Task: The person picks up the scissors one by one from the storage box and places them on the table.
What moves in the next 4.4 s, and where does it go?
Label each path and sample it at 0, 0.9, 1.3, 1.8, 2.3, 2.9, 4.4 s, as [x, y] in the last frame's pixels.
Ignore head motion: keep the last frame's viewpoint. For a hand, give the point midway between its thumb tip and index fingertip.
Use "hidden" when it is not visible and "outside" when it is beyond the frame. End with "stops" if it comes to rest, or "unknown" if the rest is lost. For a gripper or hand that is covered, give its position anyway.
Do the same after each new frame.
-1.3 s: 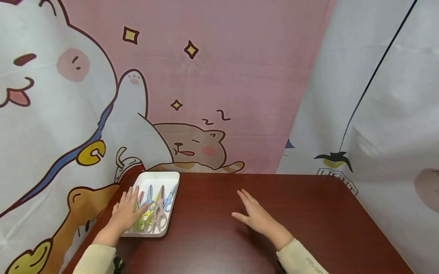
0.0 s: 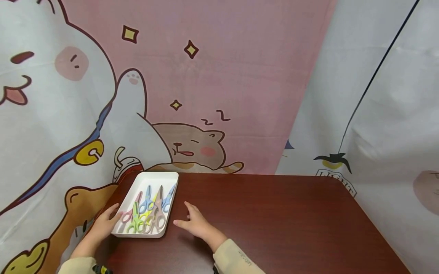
white plastic tray: [146, 204] [146, 204] [146, 204] [147, 204] [152, 204] [160, 204] [181, 204]
left hand: [124, 208] [120, 214] [120, 214] [122, 215] [129, 216] [138, 216] [159, 214]
right hand: [184, 213] [168, 218] [169, 218] [172, 217] [178, 217] [187, 216] [208, 219]

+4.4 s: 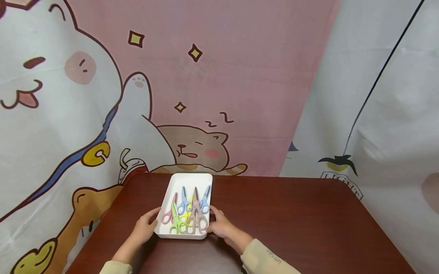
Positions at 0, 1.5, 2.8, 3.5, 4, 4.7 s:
white plastic tray: [185, 205] [208, 206] [228, 208] [235, 208] stops
left hand: [163, 215] [187, 215] [207, 216] [214, 217] [214, 217] [220, 217]
right hand: [212, 220] [237, 222] [258, 222] [266, 223] stops

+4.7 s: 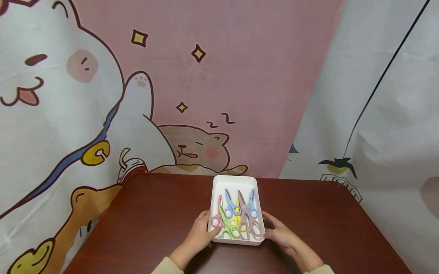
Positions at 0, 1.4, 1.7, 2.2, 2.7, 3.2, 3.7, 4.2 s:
large pale pink scissors: [246, 214] [246, 214] [246, 214] [245, 211] [244, 210] [241, 208] [240, 202] [244, 195]
right hand: [267, 225] [264, 215] [253, 215] [247, 223] [249, 229] [249, 226] [249, 219] [251, 211]

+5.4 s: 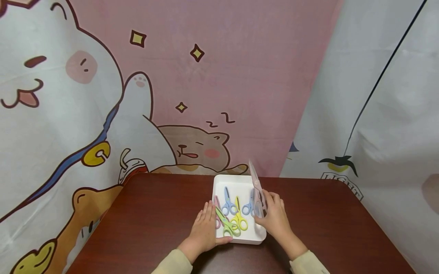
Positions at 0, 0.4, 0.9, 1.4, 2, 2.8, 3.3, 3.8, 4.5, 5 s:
large pale pink scissors: [257, 189] [263, 186] [269, 185] [274, 183] [275, 182] [280, 187] [282, 189] [281, 193] [280, 198] [281, 198]
right hand: [264, 204] [268, 202] [275, 200] [279, 197] [282, 196] [290, 200] [291, 202] [291, 204] stops

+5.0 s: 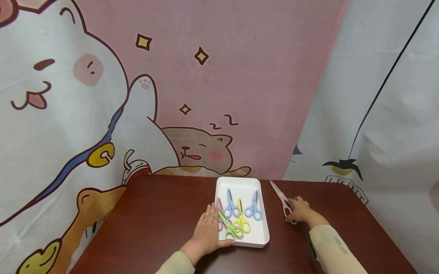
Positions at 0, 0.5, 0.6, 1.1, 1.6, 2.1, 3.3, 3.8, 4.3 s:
right hand: [294, 210] [292, 208] [291, 206] [288, 199] [277, 197] [260, 198] [233, 205] stops

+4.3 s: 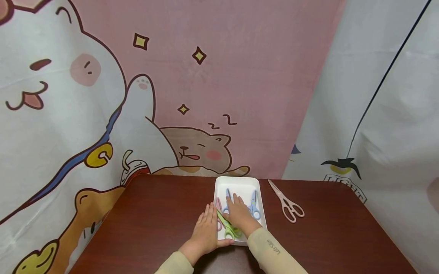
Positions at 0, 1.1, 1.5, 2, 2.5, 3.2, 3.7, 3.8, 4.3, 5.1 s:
small blue scissors: [228, 202] [231, 202] [233, 203] [233, 202] [234, 203] [234, 197] [236, 191] [237, 191] [243, 192] [253, 191]
right hand: [230, 206] [231, 213] [234, 209] [239, 212] [238, 212] [241, 206] [242, 200] [243, 200] [248, 201] [258, 198]

